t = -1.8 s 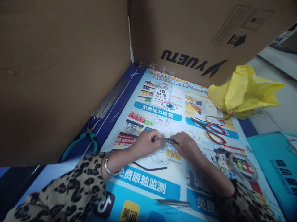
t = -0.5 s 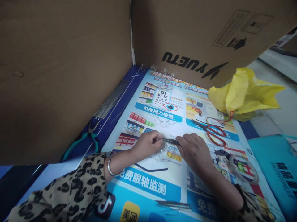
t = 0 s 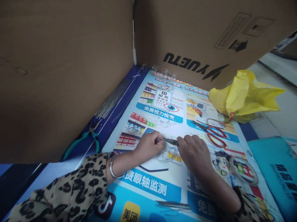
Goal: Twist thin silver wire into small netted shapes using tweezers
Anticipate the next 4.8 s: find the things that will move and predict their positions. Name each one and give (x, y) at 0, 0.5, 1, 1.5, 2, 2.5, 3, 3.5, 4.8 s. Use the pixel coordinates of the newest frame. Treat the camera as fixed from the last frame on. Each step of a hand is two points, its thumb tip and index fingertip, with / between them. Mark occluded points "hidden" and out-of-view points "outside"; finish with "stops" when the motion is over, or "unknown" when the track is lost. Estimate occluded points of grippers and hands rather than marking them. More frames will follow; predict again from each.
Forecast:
small pliers with yellow handles: (174, 142) (174, 142) (173, 142) (176, 140) (177, 140) (180, 141) (182, 141) (183, 140) (181, 146)
thin silver wire net: (164, 148) (164, 148) (163, 147) (162, 146) (165, 147) (165, 147) (168, 148) (173, 150) (172, 152)
left hand: (161, 142)/(162, 144) (160, 142)/(161, 144) (159, 141)/(159, 143) (161, 139)/(160, 140) (164, 140)/(162, 142) (161, 142)/(164, 140) (167, 144)/(171, 137) (175, 142)/(175, 142) (173, 145)/(172, 148)
right hand: (180, 144)/(180, 144) (180, 144)/(179, 145) (178, 143)/(177, 144) (181, 141)/(179, 140) (184, 139)/(181, 138) (187, 139)/(183, 135) (189, 139)/(186, 136) (192, 138)/(187, 137) (177, 151)/(178, 151)

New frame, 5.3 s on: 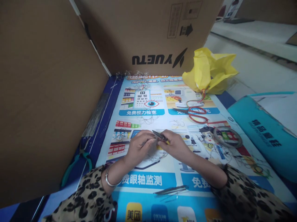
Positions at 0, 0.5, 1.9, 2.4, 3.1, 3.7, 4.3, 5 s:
left hand: (154, 140)/(159, 140) (155, 139)/(157, 141) (151, 140)/(151, 144) (150, 140)/(151, 143) (152, 141)/(152, 144) (149, 137)/(151, 141) stops
right hand: (161, 141)/(162, 142) (161, 142)/(162, 143) (160, 143)/(158, 144) (160, 144)/(156, 144) (160, 143)/(160, 145) (158, 143)/(158, 142) (163, 144)/(165, 139) (165, 143)/(167, 138)

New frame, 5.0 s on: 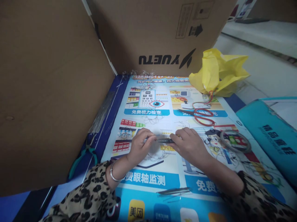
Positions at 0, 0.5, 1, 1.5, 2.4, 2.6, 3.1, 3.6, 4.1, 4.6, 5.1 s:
left hand: (154, 136)/(157, 139) (155, 137)/(158, 139) (155, 137)/(157, 139) (154, 136)/(157, 140) (156, 137)/(157, 140) (157, 138)/(157, 141) (157, 140)/(157, 143) stops

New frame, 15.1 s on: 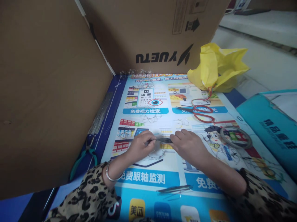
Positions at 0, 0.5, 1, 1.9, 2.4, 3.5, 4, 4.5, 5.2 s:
small pliers with yellow handles: (168, 141) (172, 137) (171, 141) (169, 139) (170, 140) (168, 140) (169, 134) (167, 133) (167, 134)
thin silver wire net: (157, 144) (158, 143) (160, 144) (158, 147) (158, 148) (157, 146) (154, 141) (152, 151) (152, 151)
left hand: (154, 141)/(157, 143) (155, 139)/(159, 138) (156, 142)/(161, 140) (156, 141)/(157, 144) (157, 141)/(156, 144) (154, 140)/(156, 142) (151, 138)/(152, 131) (141, 134)/(145, 133) (140, 132)/(142, 137)
right hand: (172, 141)/(174, 142) (168, 140)/(170, 142) (171, 143)/(168, 139) (171, 140)/(171, 139) (169, 141)/(169, 140) (173, 140)/(175, 141) (169, 137)/(170, 136) (167, 137)/(168, 135) (166, 137)/(166, 134)

